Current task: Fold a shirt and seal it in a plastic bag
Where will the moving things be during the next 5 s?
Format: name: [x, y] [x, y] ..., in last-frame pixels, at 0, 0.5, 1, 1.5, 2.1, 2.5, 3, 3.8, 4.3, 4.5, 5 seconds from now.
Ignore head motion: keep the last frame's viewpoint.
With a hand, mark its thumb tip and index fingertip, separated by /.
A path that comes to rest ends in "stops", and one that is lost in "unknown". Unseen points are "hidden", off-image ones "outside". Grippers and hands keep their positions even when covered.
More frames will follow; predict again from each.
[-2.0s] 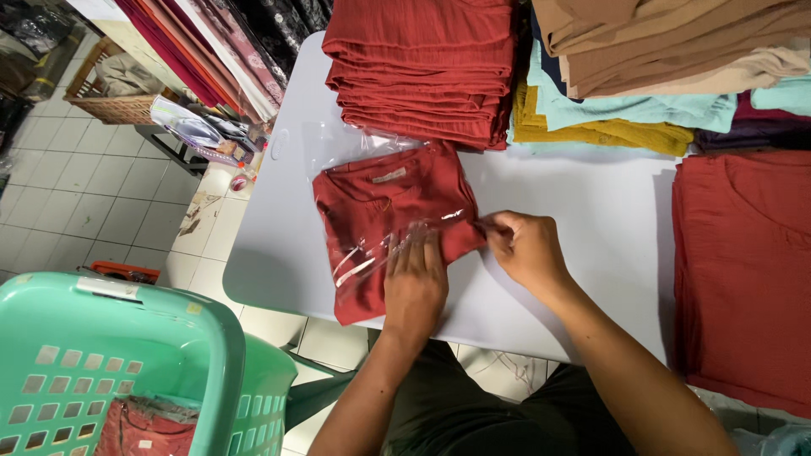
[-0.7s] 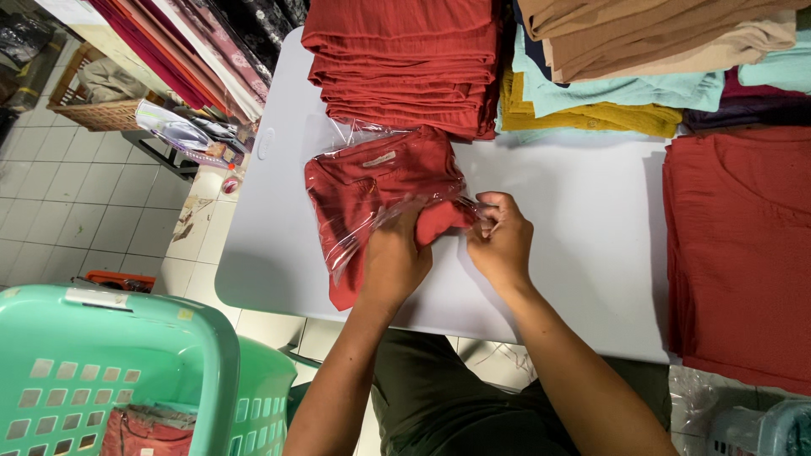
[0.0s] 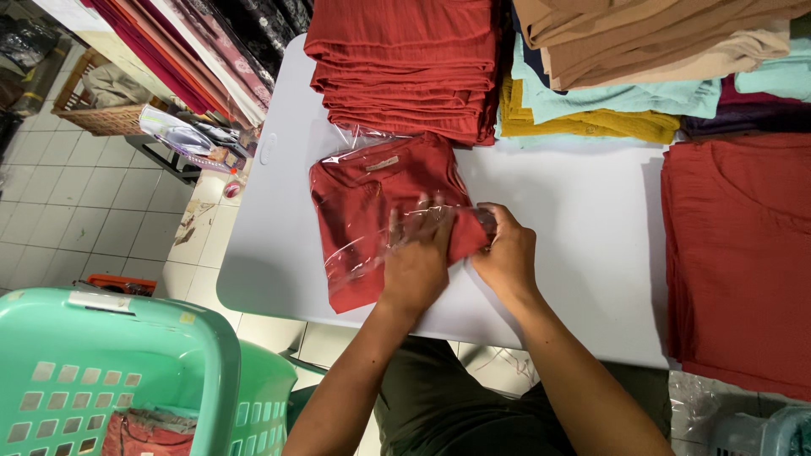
folded red shirt: [392, 218] [428, 251] [431, 248] [399, 267] [393, 255] [397, 254] [393, 247] [406, 257] [394, 260] stops
clear plastic bag: [387, 196] [423, 230] [426, 225] [390, 244] [382, 231] [387, 231] [383, 227] [397, 233] [379, 233] stops
left hand: [448, 252]/[452, 211] [481, 310]/[486, 257] [503, 270]/[494, 218] [484, 293]/[453, 224] [461, 254]/[444, 205] [452, 250]/[453, 211] [444, 244]/[432, 200] [296, 195]/[294, 200] [280, 213]/[281, 215] [278, 211]/[278, 211] [252, 212]/[255, 211]
right hand: [477, 238]/[480, 208] [519, 279]/[508, 246] [524, 244]/[517, 242] [478, 254]/[481, 246] [480, 244]/[479, 243] [481, 243]/[480, 241] [479, 234]/[480, 228] [433, 164]/[433, 148] [385, 124]/[394, 115] [392, 125]/[398, 95] [401, 146]/[412, 137]

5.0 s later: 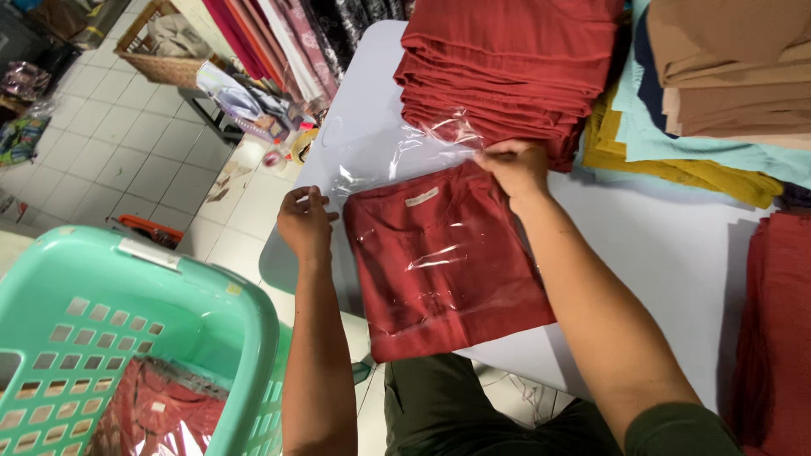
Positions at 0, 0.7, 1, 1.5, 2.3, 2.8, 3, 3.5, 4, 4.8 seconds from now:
folded red shirt: [444, 262] [439, 260] [439, 256] [425, 244] [399, 231] [405, 228] [399, 230] [430, 258] [427, 247] [434, 233]
clear plastic bag: [435, 234] [431, 234] [429, 231] [412, 224] [389, 219] [394, 216] [393, 222] [423, 240] [420, 231] [427, 221]
left hand: [313, 193]/[315, 192] [362, 315]/[373, 313] [373, 309]/[384, 317] [386, 303]/[383, 307] [367, 281]/[353, 281] [323, 337]/[349, 346] [331, 327]/[352, 329] [355, 272]/[356, 269] [384, 296]/[346, 271] [379, 311]/[375, 296]
right hand: [473, 153]/[484, 146] [443, 360]/[426, 329] [427, 346]/[394, 294] [434, 307]/[399, 299] [448, 314]/[435, 270] [379, 287]/[375, 292] [380, 241]/[402, 251] [491, 215]/[482, 223] [488, 244]/[498, 224] [412, 317]/[393, 262]

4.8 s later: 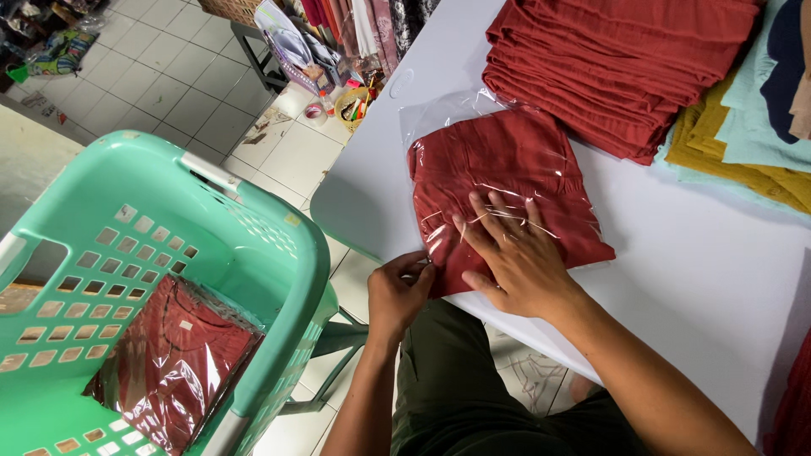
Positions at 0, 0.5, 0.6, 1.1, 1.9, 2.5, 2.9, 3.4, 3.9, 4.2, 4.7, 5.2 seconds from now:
folded red shirt: [503, 200] [500, 200] [499, 200] [510, 198] [508, 202] [514, 203] [517, 205] [508, 203] [480, 179] [475, 180] [486, 187] [488, 198]
clear plastic bag: [498, 186] [497, 187] [496, 187] [507, 192] [498, 181] [505, 182] [505, 181] [497, 180] [479, 179] [475, 180] [486, 188] [488, 201]
left hand: [430, 268]/[425, 254] [420, 251]/[429, 258] [422, 252]/[429, 261] [438, 256]/[447, 266] [441, 244]/[449, 256] [446, 245]/[453, 258] [451, 247]/[457, 260] [448, 250]/[455, 261] [428, 253]/[430, 268] [420, 252]/[429, 264] [428, 257]/[437, 257] [418, 230]/[414, 233]
right hand: [466, 279]/[457, 221] [456, 271]/[439, 221] [453, 262]/[435, 214] [488, 246]/[468, 195] [438, 157]/[428, 139] [432, 151]/[439, 147] [444, 168]/[433, 154] [449, 176]/[434, 158] [410, 146]/[405, 129] [416, 163]/[405, 135] [403, 182]/[387, 139] [468, 163]/[483, 124]

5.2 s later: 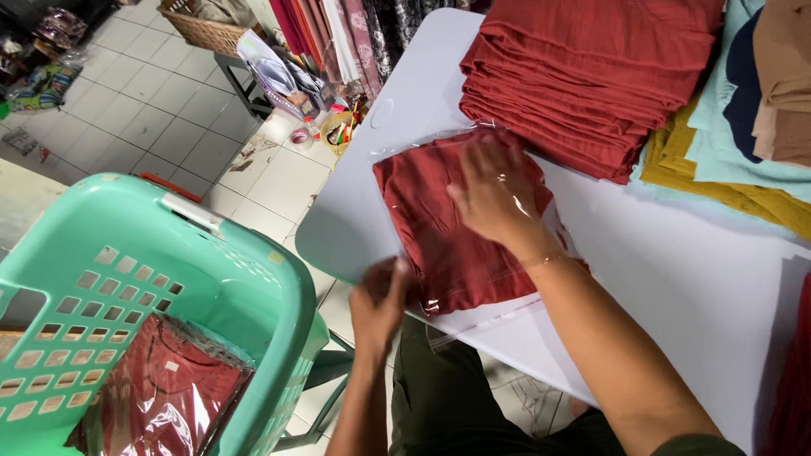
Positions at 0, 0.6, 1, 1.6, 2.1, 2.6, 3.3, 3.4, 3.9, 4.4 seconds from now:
folded red shirt: [471, 223] [449, 238] [452, 228] [459, 227] [464, 226] [467, 224] [456, 219] [455, 218] [454, 213] [416, 234]
clear plastic bag: [471, 225] [451, 240] [453, 232] [460, 231] [464, 229] [467, 226] [456, 220] [454, 220] [454, 214] [417, 236]
left hand: [403, 260]/[400, 261] [379, 230]/[376, 235] [385, 229]/[383, 230] [385, 230]/[376, 226] [533, 297]/[546, 281] [537, 280]/[545, 249] [531, 272]/[528, 223] [532, 280]/[532, 227] [531, 276]/[533, 230] [496, 273]/[495, 233]
right hand: [450, 189]/[462, 150] [433, 206]/[468, 168] [429, 203]/[475, 144] [478, 291]/[490, 243] [574, 265]/[568, 253] [583, 253]/[581, 246] [565, 254]/[564, 254] [564, 256]/[561, 255] [560, 263]/[563, 254] [527, 264]/[522, 255]

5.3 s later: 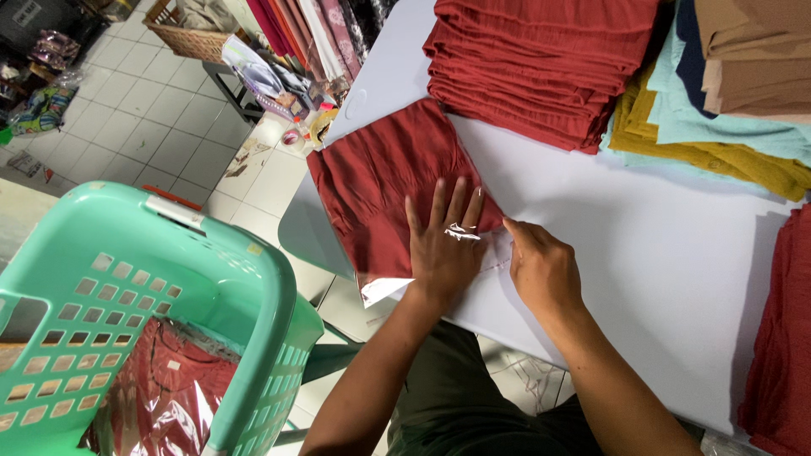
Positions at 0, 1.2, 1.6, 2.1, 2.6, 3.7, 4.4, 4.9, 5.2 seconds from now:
folded red shirt: [400, 193] [424, 216] [438, 210] [438, 210] [437, 207] [461, 217] stops
clear plastic bag: [405, 203] [427, 226] [441, 220] [441, 220] [440, 219] [463, 229] stops
left hand: [483, 243]/[480, 191] [340, 188]/[349, 198] [356, 183]/[357, 196] [395, 309]/[386, 267] [386, 293]/[400, 273] [434, 265]/[423, 229] [436, 195]/[415, 157] [404, 321]/[394, 276] [401, 299]/[405, 282]
right hand: [517, 240]/[506, 218] [451, 135]/[465, 150] [464, 134]/[480, 121] [478, 211]/[494, 179] [487, 277]/[481, 254] [483, 226]/[482, 185] [450, 207]/[476, 147] [530, 317]/[540, 232] [511, 293]/[511, 270]

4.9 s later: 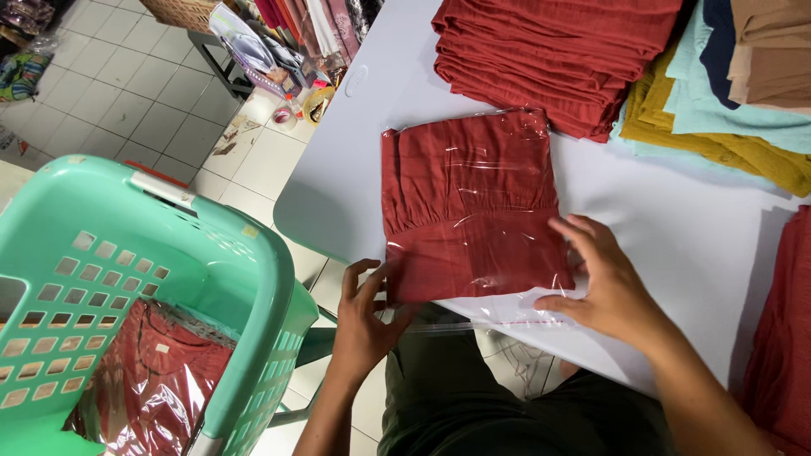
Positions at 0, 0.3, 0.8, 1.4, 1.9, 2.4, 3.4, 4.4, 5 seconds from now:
folded red shirt: [471, 208] [473, 206] [469, 185] [469, 176] [472, 191] [465, 190] stops
clear plastic bag: [474, 220] [475, 219] [471, 203] [470, 194] [474, 205] [467, 202] stops
left hand: [408, 310]/[398, 263] [406, 287]/[410, 270] [395, 259]/[402, 255] [435, 246]/[453, 236] [414, 316]/[412, 297] [384, 288]/[387, 284] [386, 292]/[388, 290] [383, 289]/[385, 287] [378, 294]/[378, 285]
right hand: [537, 308]/[551, 222] [519, 283]/[522, 261] [519, 237]/[527, 256] [529, 238]/[514, 232] [541, 303]/[533, 266] [446, 260]/[441, 211] [383, 301]/[390, 312] [383, 301]/[384, 305] [460, 297]/[460, 297]

